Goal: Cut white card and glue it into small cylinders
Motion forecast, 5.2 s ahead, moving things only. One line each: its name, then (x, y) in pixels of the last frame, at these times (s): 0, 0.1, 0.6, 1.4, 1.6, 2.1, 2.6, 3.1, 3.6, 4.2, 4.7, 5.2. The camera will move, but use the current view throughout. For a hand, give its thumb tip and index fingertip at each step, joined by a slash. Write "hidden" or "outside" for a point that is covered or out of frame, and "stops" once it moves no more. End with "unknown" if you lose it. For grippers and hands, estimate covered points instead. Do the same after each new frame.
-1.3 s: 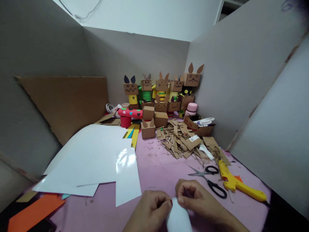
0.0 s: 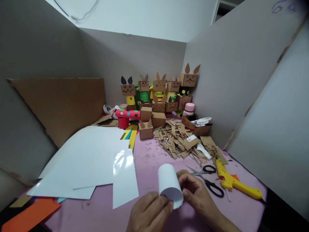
white card cylinder: (170, 185) (170, 185) (168, 179) (165, 176) (176, 185) (171, 189) (174, 191) (174, 191) (172, 191) (168, 193) (173, 207) (174, 205)
left hand: (167, 209)/(174, 207) (167, 209)/(174, 207) (160, 198)/(168, 195) (159, 179)/(158, 179) (163, 180)/(164, 184) (170, 198)/(165, 172) (179, 218)/(174, 192) unknown
right hand: (183, 193)/(179, 190) (183, 194)/(179, 193) (178, 184)/(178, 202) (187, 192)/(182, 160) (172, 204)/(168, 172) (175, 227)/(166, 170) (186, 204)/(179, 168) (190, 203)/(174, 179) (172, 208)/(171, 190) (178, 203)/(174, 204) (181, 209)/(180, 213) (183, 207)/(183, 214)

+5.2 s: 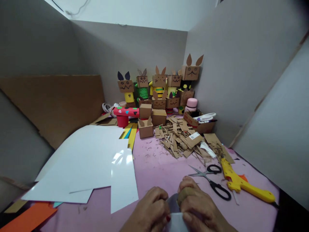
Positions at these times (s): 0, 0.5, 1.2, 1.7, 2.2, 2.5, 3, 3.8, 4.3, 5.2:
white card cylinder: (175, 216) (174, 200) (174, 198) (168, 181) (174, 214) (171, 214) (170, 211) (171, 215) (170, 211) (171, 214)
left hand: (166, 217)/(168, 226) (168, 218)/(168, 219) (163, 219)/(164, 207) (163, 193)/(166, 198) (167, 211)/(173, 220) (168, 212)/(171, 222) (168, 216)/(171, 228) (168, 214)/(174, 224) (170, 212)/(173, 224) (170, 211)/(171, 224)
right hand: (186, 220)/(186, 226) (185, 218)/(179, 220) (193, 213)/(182, 217) (182, 181)/(182, 190) (177, 211)/(171, 206) (177, 215)/(176, 212) (176, 220)/(178, 223) (177, 228)/(178, 229) (175, 217)/(177, 219) (174, 215)/(171, 208)

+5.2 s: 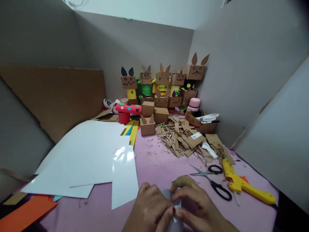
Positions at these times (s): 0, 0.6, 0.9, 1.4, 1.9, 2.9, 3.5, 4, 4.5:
white card cylinder: (174, 211) (174, 208) (174, 209) (173, 212) (173, 213) (181, 182) (174, 182) (174, 187) (170, 188)
left hand: (172, 208)/(173, 221) (176, 211)/(171, 215) (174, 210)/(172, 215) (167, 198)/(167, 212) (169, 200)/(170, 215) (169, 193)/(168, 200) (166, 191)/(171, 197) (169, 196)/(169, 206) (163, 186)/(164, 196)
right hand: (177, 213)/(174, 206) (178, 206)/(180, 214) (178, 205)/(179, 212) (180, 203)/(176, 207) (178, 201)/(177, 207) (192, 171)/(191, 175) (186, 181)/(180, 182) (179, 197)/(176, 195) (181, 197)/(170, 195)

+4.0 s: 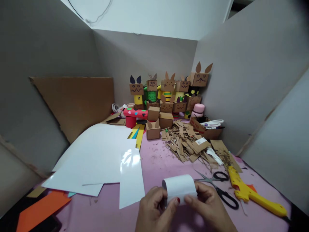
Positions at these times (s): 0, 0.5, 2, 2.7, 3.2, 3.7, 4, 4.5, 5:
white card cylinder: (180, 189) (176, 190) (170, 193) hidden hidden (164, 185) (163, 184) (162, 185) (162, 187)
small cardboard box with ears: (153, 131) (153, 131) (153, 131) (153, 131) (150, 130) (167, 138) (180, 166) (170, 178) (169, 176)
left hand: (176, 197)/(175, 208) (170, 187)/(170, 197) (182, 206)/(174, 181) unknown
right hand: (185, 199)/(182, 197) (187, 198)/(176, 196) (183, 198)/(173, 177) (152, 140)/(164, 126) (144, 133)/(159, 120) (169, 140)/(189, 123) (186, 176)/(207, 138) (173, 198)/(192, 149) (171, 194)/(192, 148)

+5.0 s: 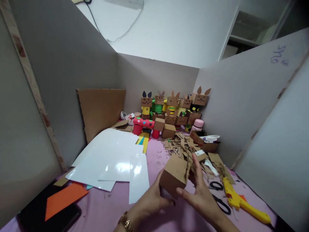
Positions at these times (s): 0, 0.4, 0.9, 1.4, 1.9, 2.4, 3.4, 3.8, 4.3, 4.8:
white card cylinder: (168, 185) (167, 186) (167, 192) (164, 180) (164, 174) (172, 176) (168, 175) (168, 176) (172, 178) (173, 183)
small cardboard box with ears: (175, 175) (179, 168) (177, 174) (163, 143) (157, 141) stops
left hand: (172, 204)/(171, 167) (173, 197)/(175, 179) (177, 198)/(175, 172) (167, 178)/(162, 167) (166, 179)/(163, 165) (157, 172)/(159, 171) (167, 180)/(166, 172) (166, 180)/(168, 177) (163, 177)/(165, 175) (163, 174)/(164, 178)
right hand: (178, 186)/(194, 154) (186, 175)/(199, 148) (180, 191)/(194, 156) (162, 143)/(175, 132) (167, 148)/(167, 140) (180, 173)/(175, 170) (173, 169)/(174, 179) (173, 169)/(171, 177) (177, 166)/(176, 176) (176, 168)/(178, 177)

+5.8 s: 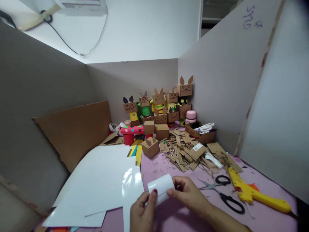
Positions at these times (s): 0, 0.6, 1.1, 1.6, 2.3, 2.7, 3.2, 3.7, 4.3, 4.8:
white card cylinder: (161, 189) (158, 189) (161, 189) (169, 175) (162, 185) (157, 190) stops
left hand: (159, 190)/(160, 200) (162, 194)/(142, 178) (158, 190)/(147, 176) (151, 187)/(147, 179) (152, 184)/(150, 187) (159, 188)/(161, 186) (159, 186)/(161, 182) (157, 186)/(159, 183) (158, 187)/(160, 183) (157, 187)/(158, 182)
right hand: (168, 189)/(168, 193) (168, 183)/(169, 196) (168, 182)/(171, 195) (175, 170)/(175, 181) (169, 183)/(174, 193) (167, 186)/(168, 181) (166, 184)/(171, 196) (169, 191)/(163, 195) (170, 187)/(168, 192) (164, 191)/(167, 186)

